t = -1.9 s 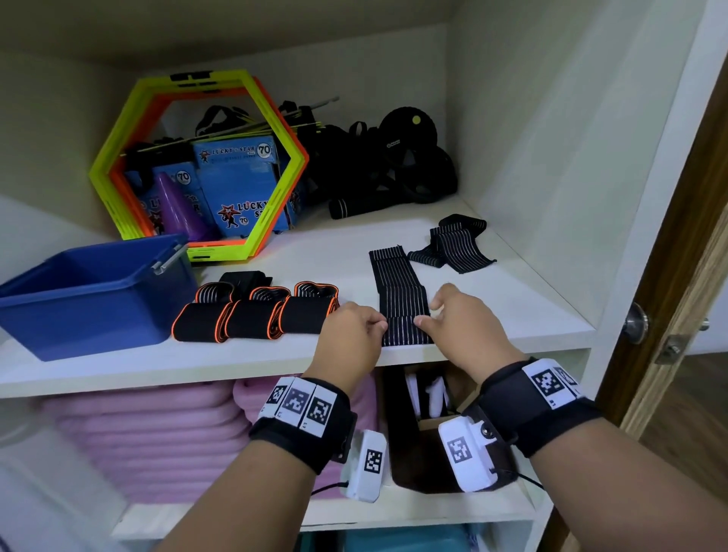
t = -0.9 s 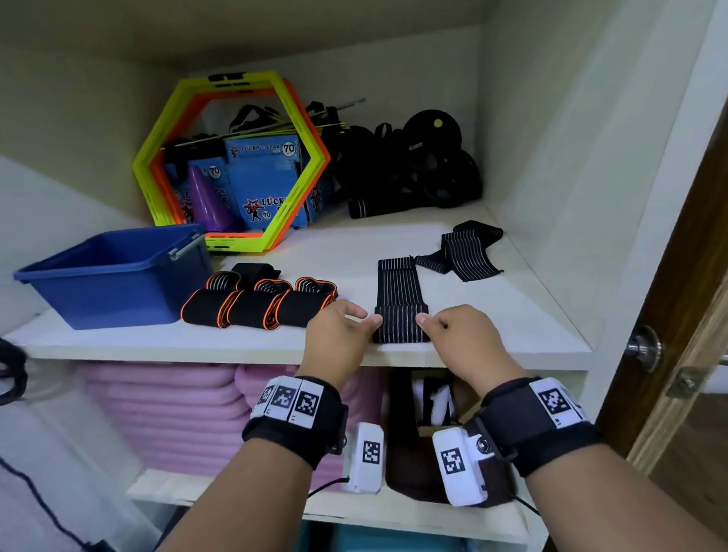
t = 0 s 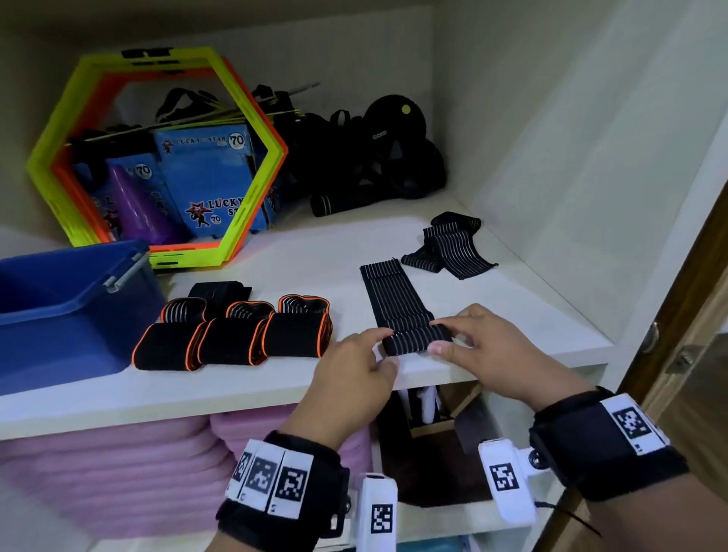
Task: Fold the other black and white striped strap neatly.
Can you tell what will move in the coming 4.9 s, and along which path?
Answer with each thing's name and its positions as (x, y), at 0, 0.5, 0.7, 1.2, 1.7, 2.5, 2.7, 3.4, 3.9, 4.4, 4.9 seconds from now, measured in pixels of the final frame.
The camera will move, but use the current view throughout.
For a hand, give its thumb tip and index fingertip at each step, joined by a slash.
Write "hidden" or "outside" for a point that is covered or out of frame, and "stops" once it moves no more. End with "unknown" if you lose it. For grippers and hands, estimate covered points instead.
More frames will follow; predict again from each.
black and white striped strap: (400, 307) (418, 310) (420, 311) (424, 306) (420, 311) (418, 298) (421, 296) (433, 290) (436, 280) (335, 227) (264, 273)
left hand: (388, 360)/(396, 327) (390, 327)/(378, 365) (392, 326)/(375, 365) (410, 344)/(398, 324) (393, 318)/(380, 355) (404, 321)/(388, 350) (413, 328)/(382, 310) (414, 322)/(391, 278) (386, 279)/(372, 277) (206, 310)/(213, 296) (191, 343)/(188, 325)
right hand: (429, 347)/(425, 336) (432, 317)/(480, 345) (431, 320)/(465, 341) (429, 357)/(429, 327) (434, 305)/(464, 337) (415, 303)/(429, 280) (422, 318)/(420, 271) (437, 305)/(423, 266) (409, 287)/(403, 273) (324, 239)/(332, 226) (277, 279)/(293, 279)

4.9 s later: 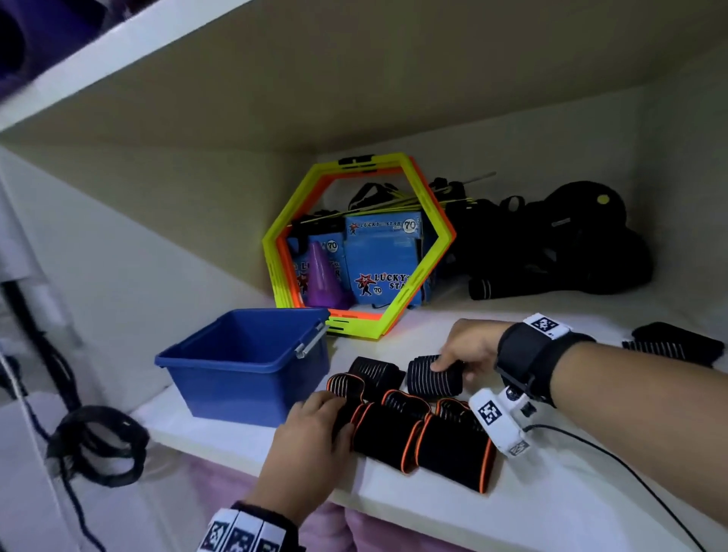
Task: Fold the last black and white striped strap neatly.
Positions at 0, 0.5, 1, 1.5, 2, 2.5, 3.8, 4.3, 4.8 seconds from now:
black and white striped strap: (432, 377) (419, 383) (442, 382) (442, 382) (442, 382) (442, 382) (442, 382) hidden hidden
black and white striped strap: (673, 344) (673, 344) (673, 344) (654, 372) (654, 392) (667, 403) (695, 459) (673, 428) (680, 400)
left hand: (350, 426)/(349, 403) (352, 421)/(351, 402) (440, 354)/(437, 363) (637, 374)/(624, 373) (642, 389)/(637, 391) (644, 424)/(630, 397) (628, 357)/(637, 359) (628, 293)/(637, 296) (725, 281)/(717, 255)
right hand: (435, 374)/(451, 376) (428, 381)/(455, 378) (558, 348)/(586, 351) outside outside outside outside outside outside

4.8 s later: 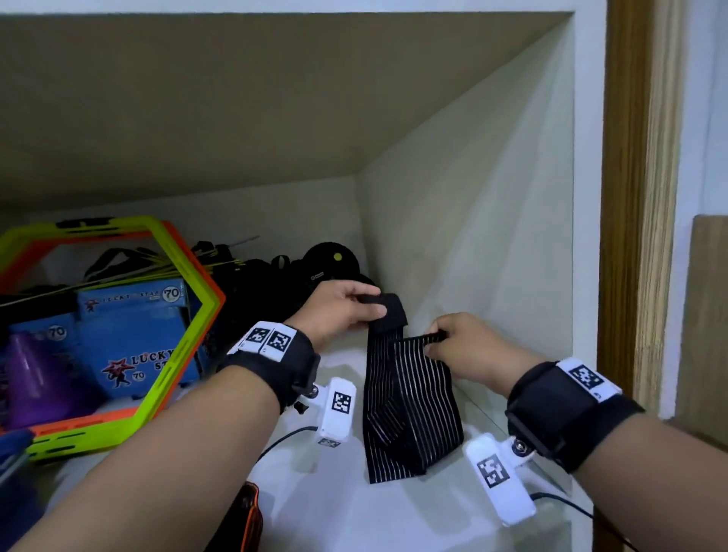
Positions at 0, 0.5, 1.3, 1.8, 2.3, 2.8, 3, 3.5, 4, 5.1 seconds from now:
black and white striped strap: (407, 398) (386, 391) (374, 401) (375, 413) (372, 402) (357, 369) (353, 394) (375, 447) (385, 448) (385, 444)
left hand: (386, 314)/(383, 296) (355, 319)/(363, 316) (323, 334)/(330, 330) (332, 348)/(340, 340) (349, 329)/(341, 324) (322, 301)/(315, 257) (305, 292)/(299, 261) (312, 348)/(316, 339) (321, 353)/(326, 349) (331, 378)/(324, 378)
right hand: (427, 349)/(425, 351) (395, 318)/(392, 314) (363, 326)/(375, 317) (356, 340)/(371, 336) (363, 309)/(378, 310) (350, 426)/(337, 397) (375, 482)/(357, 448) (395, 504)/(401, 466) (417, 461)/(415, 455) (399, 414)/(410, 420)

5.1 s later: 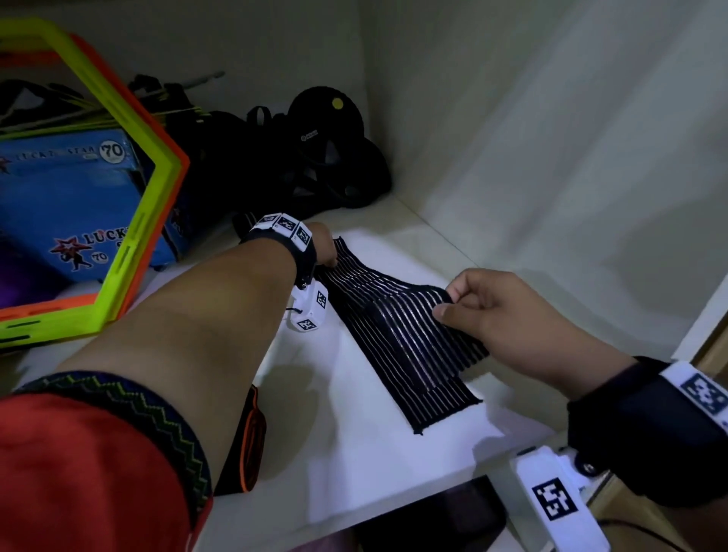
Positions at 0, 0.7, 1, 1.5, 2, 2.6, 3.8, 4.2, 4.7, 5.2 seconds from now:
black and white striped strap: (398, 332) (384, 343) (379, 347) (379, 349) (394, 362) (392, 354) (396, 368) (412, 379) (408, 379) (406, 371)
left hand: (333, 262)/(324, 262) (302, 264)/(292, 257) (306, 263)/(289, 256) (288, 261)/(277, 252) (344, 288)/(342, 295) (351, 363)/(363, 360) (413, 482)/(402, 452) (392, 442)/(390, 459) (425, 470)/(406, 453) (388, 444)/(389, 482)
right hand: (434, 307)/(448, 314) (433, 364)/(417, 354) (432, 367)/(415, 354) (421, 380)/(416, 361) (443, 367)/(438, 364) (449, 367)/(436, 369) (466, 470)/(447, 432) (456, 431)/(497, 467) (460, 478)/(442, 439) (455, 420)/(480, 452)

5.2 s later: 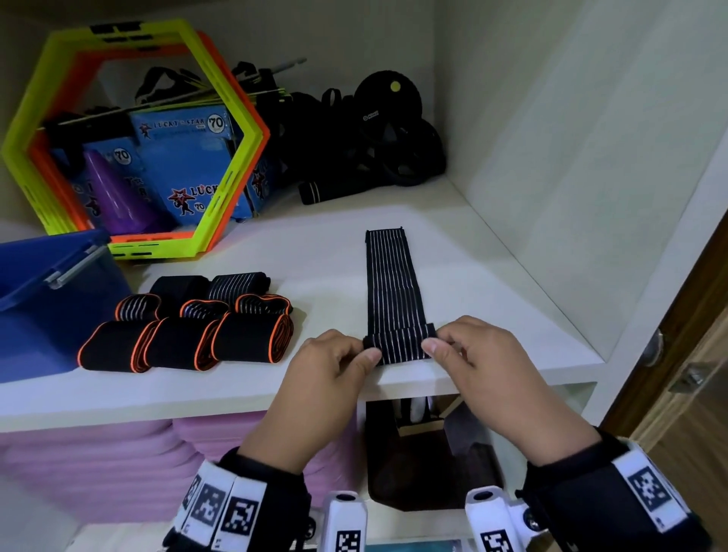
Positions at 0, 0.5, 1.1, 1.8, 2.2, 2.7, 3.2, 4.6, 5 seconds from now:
black and white striped strap: (395, 298) (397, 305) (395, 298) (396, 307) (396, 307) (391, 315) (391, 318) (386, 305) (394, 316)
left hand: (373, 349)/(368, 374) (379, 340)/(366, 331) (382, 361)/(376, 335) (381, 333)/(374, 331) (389, 368)/(384, 325) (376, 324)/(343, 367) (376, 337)/(374, 327) (389, 336)/(371, 358) (403, 356)/(366, 289)
right hand: (426, 341)/(441, 366) (420, 333)/(438, 337) (421, 354)/(417, 335) (422, 324)/(434, 323) (416, 365)/(420, 324) (425, 328)/(451, 359) (426, 331)/(418, 314) (401, 306)/(422, 288) (409, 344)/(373, 300)

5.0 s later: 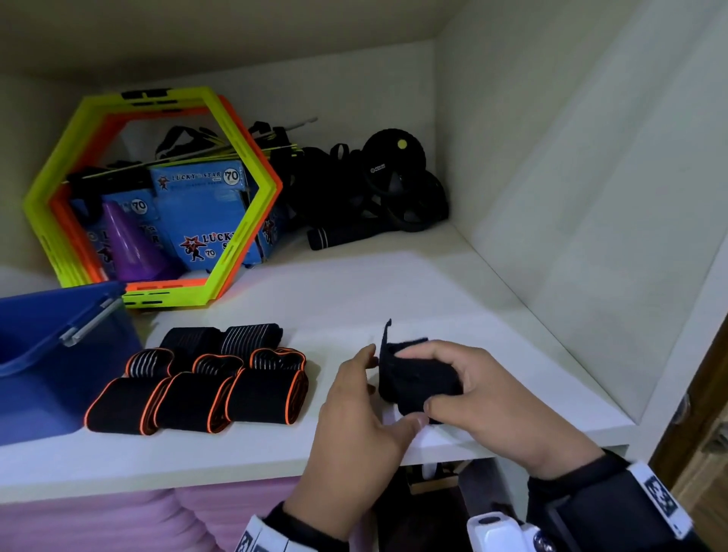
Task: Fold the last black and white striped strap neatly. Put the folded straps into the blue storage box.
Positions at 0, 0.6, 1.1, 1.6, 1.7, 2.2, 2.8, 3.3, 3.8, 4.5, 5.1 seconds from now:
black and white striped strap: (416, 376) (419, 370) (447, 399) (403, 377) (391, 369) (311, 341) hidden hidden hidden hidden hidden
black strap with orange edges: (126, 399) (126, 399) (126, 399) (126, 399) (126, 399) (126, 399) (116, 406) (124, 401) (83, 312) outside outside
left hand: (426, 418)/(385, 346) (416, 401)/(372, 330) (422, 383)/(421, 385) (307, 407)/(314, 390) (226, 399)/(234, 387) (116, 428)/(124, 412) outside outside outside outside outside
right hand: (433, 406)/(395, 361) (438, 387)/(433, 345) (448, 387)/(454, 379) (404, 366)/(431, 362) (390, 358)/(416, 353) (296, 323)/(323, 314) (86, 416)/(107, 368) (111, 420)/(105, 390) (70, 306)/(56, 281) outside outside

